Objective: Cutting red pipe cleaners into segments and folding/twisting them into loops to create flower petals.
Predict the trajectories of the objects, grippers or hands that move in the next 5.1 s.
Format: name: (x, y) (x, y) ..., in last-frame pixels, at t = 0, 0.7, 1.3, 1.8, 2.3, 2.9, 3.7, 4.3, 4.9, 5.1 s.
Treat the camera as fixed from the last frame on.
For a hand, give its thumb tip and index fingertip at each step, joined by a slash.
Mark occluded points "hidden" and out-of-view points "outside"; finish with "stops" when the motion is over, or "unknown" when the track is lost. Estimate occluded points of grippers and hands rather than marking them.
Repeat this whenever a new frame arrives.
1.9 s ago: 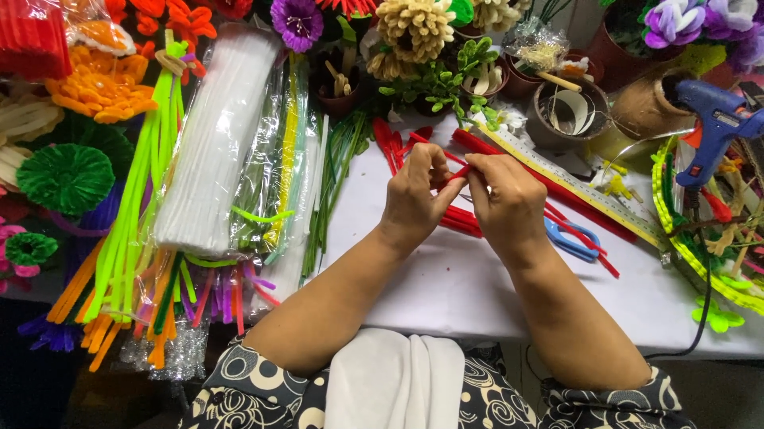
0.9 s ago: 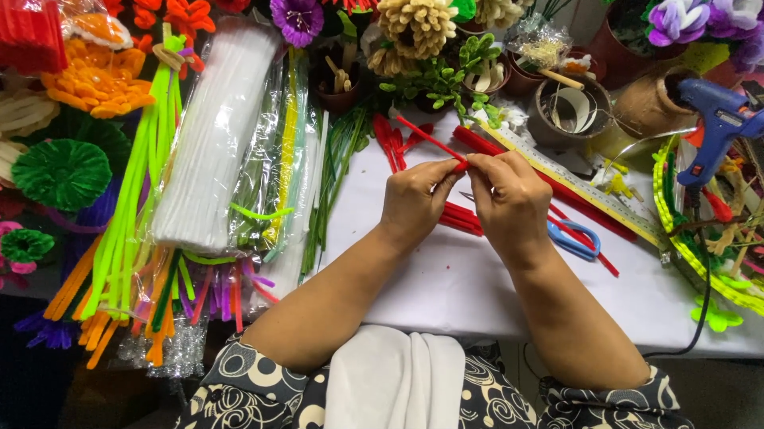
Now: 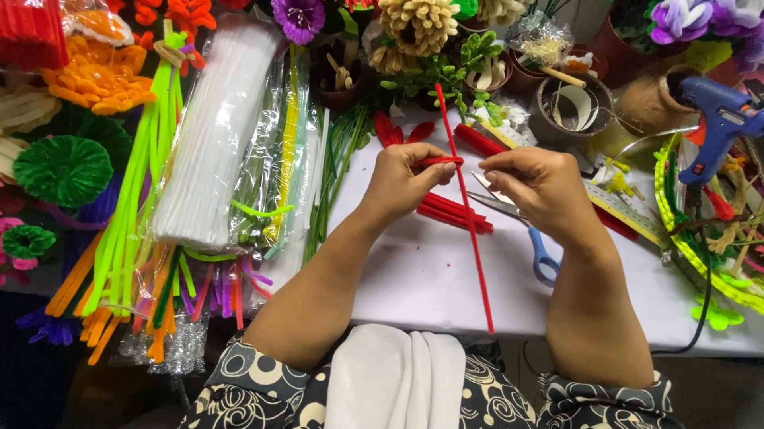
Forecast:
red pipe cleaner petal with long stem: (457, 163) (461, 177) (455, 158) (458, 158) (467, 166) (478, 167) (470, 164) (462, 164) (460, 186) (461, 185)
left hand: (455, 168)/(456, 161) (461, 183)/(462, 180) (456, 163)/(457, 161) (457, 159)/(460, 153) (464, 166)/(471, 162) (469, 171)/(475, 170) (468, 167)/(471, 168) (453, 167)/(456, 172) (456, 183)/(457, 191) (458, 184)/(457, 191)
right hand: (492, 177)/(483, 167) (467, 174)/(466, 176) (474, 167)/(468, 155) (452, 179)/(457, 169) (445, 196)/(475, 124) (465, 173)/(497, 124) (484, 155)/(500, 137) (478, 173)/(536, 143) (467, 188)/(460, 184) (467, 187)/(461, 182)

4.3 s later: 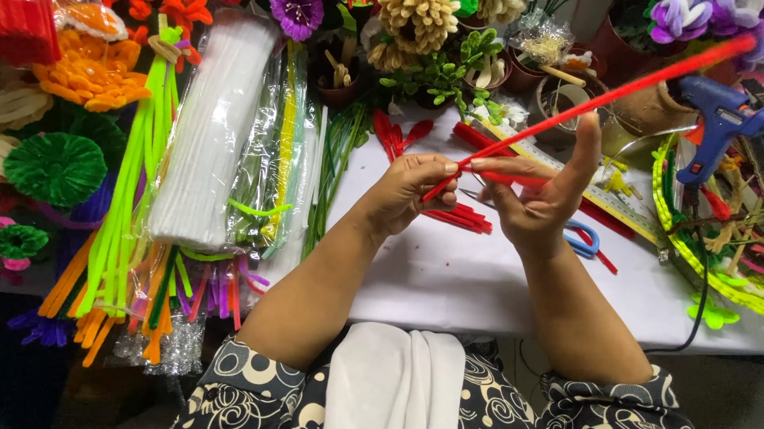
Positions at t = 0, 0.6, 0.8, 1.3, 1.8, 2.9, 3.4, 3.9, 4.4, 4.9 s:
red pipe cleaner petal with long stem: (464, 164) (462, 187) (463, 185) (470, 174) (467, 187) (479, 161) (470, 175) (471, 173) (465, 163) (465, 166)
left hand: (454, 167)/(457, 172) (457, 184)/(459, 191) (459, 184)/(459, 192) (466, 176)/(457, 182) (459, 185)/(464, 197) (470, 169)/(481, 153) (468, 171)/(461, 171) (466, 177)/(467, 174) (459, 168)/(457, 169) (467, 163)/(469, 156)
right hand: (481, 174)/(540, 144) (470, 189)/(462, 184) (470, 188)/(463, 182) (472, 173)/(467, 179) (477, 183)/(468, 181) (475, 169)/(479, 171) (477, 170)/(478, 172) (480, 168)/(477, 171) (482, 161)/(478, 152) (471, 175)/(468, 164)

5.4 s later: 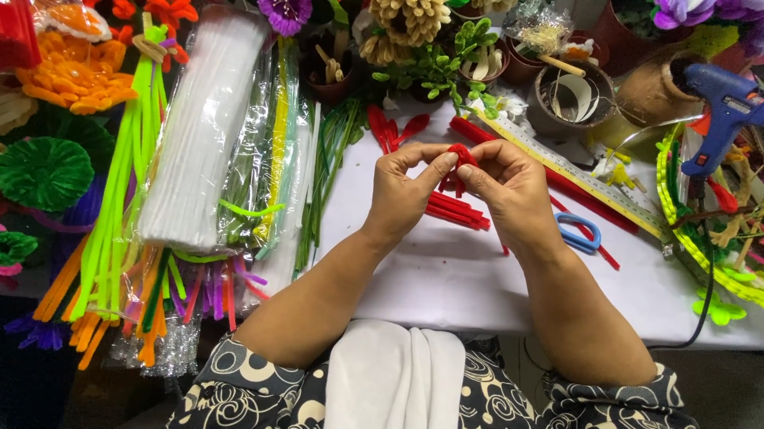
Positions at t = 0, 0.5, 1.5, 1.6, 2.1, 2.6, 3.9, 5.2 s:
red pipe cleaner petal with long stem: (460, 160) (456, 158) (446, 157) (445, 156) (451, 152) (450, 156) (453, 166) (443, 176)
left hand: (457, 156)/(459, 149) (463, 162)/(463, 153) (445, 149)/(442, 141) (447, 148)/(442, 138) (452, 150)/(446, 147) (458, 161)/(446, 140) (447, 166)/(448, 159) (439, 181)/(445, 186)
right hand: (452, 167)/(459, 157) (462, 161)/(464, 145) (444, 161)/(454, 152) (443, 164)/(452, 155) (452, 163)/(463, 155) (451, 162)/(463, 153) (450, 175)/(455, 161) (450, 188)/(445, 167)

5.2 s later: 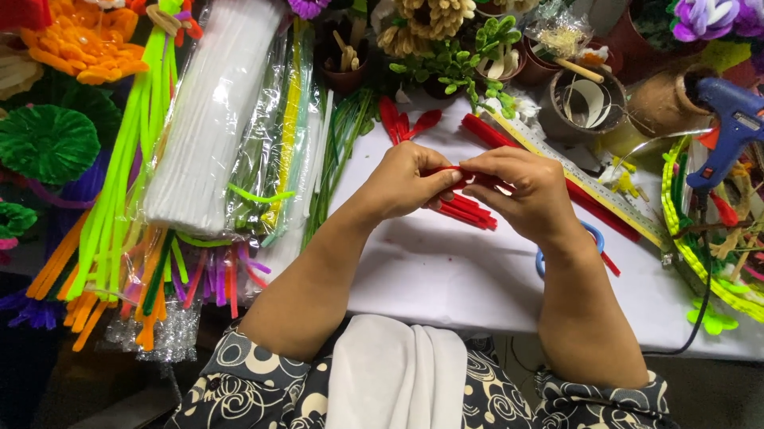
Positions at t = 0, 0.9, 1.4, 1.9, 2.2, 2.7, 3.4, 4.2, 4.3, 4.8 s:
red pipe cleaner petal with long stem: (458, 173) (453, 173) (445, 176) (453, 178) (453, 172) (466, 158) (464, 162) (474, 149) (466, 138) (469, 185)
left hand: (453, 177)/(458, 182) (453, 178)/(456, 184) (438, 137)/(445, 156) (448, 180)/(452, 186) (449, 176)/(452, 184) (449, 162)/(454, 167) (450, 163)/(454, 170) (469, 156)/(476, 155) (458, 143)/(465, 146) (467, 186)/(468, 191)
right hand: (466, 185)/(463, 164) (463, 174)/(463, 173) (462, 171)/(459, 173) (457, 175)/(453, 177) (460, 172)/(458, 167) (475, 150)/(475, 155) (475, 162)/(477, 172) (475, 151)/(476, 149) (467, 151)/(472, 148) (471, 176)/(481, 180)

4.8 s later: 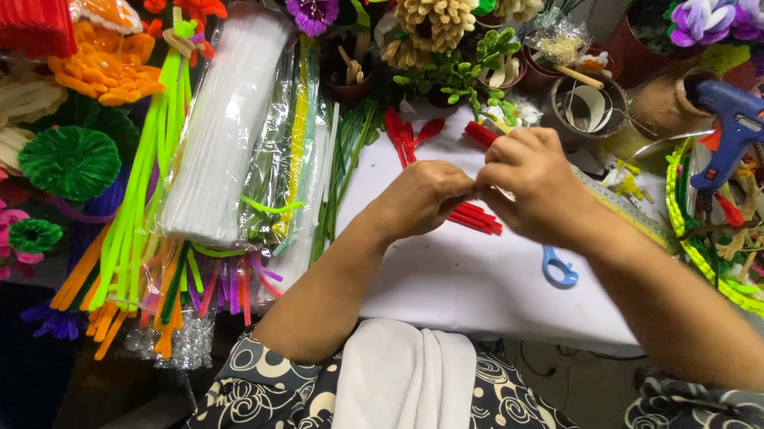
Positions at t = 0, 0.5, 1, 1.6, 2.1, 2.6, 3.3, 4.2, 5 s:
red pipe cleaner petal with long stem: (474, 191) (469, 140) (454, 134) (470, 155) (468, 148) (470, 148) (469, 148) (464, 141) (471, 148)
left hand: (472, 192)/(473, 197) (461, 145)/(469, 148) (448, 138)/(449, 147) (463, 156)/(468, 171) (463, 152)/(467, 157) (465, 155)/(464, 156) (462, 149)/(460, 155) (459, 142)/(455, 135) (466, 155)/(472, 157)
right hand: (476, 183)/(486, 186) (476, 142)/(476, 146) (451, 142)/(449, 139) (467, 161)/(473, 154) (459, 155)/(464, 147) (466, 156)/(464, 146) (466, 155)/(469, 151) (475, 145)/(475, 137) (477, 139)/(480, 126)

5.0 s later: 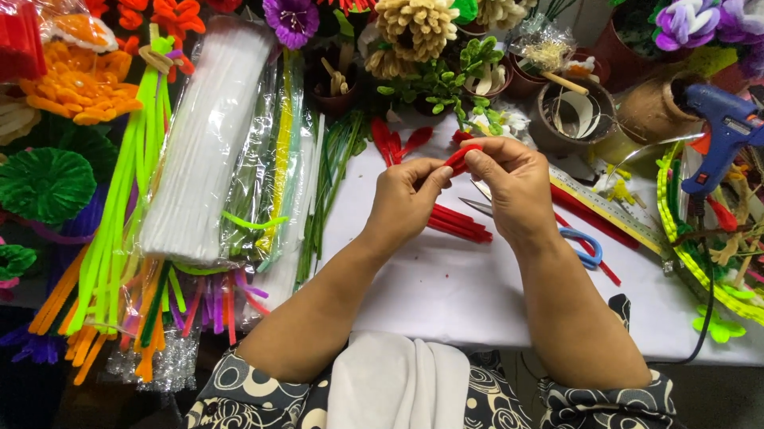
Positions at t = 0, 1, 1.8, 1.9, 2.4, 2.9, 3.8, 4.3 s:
red pipe cleaner petal with long stem: (457, 161) (457, 157) (449, 147) (421, 129) (389, 121) (389, 122) (413, 132) (400, 125)
short red pipe cleaner segment: hidden hidden hidden hidden (429, 188) (437, 193) (441, 147) (434, 156)
left hand: (452, 167)/(458, 169) (446, 170)/(450, 177) (439, 167)/(447, 168) (422, 146)/(432, 144) (395, 130)/(403, 119) (402, 131)/(399, 117) (426, 146)/(419, 129) (416, 135)/(409, 120)
right hand: (462, 152)/(465, 138) (446, 158)/(454, 148) (462, 150)/(464, 139) (458, 163)/(452, 157) (446, 197)/(443, 195) (453, 204)/(452, 207) (444, 168)/(442, 166) (439, 174)/(441, 176)

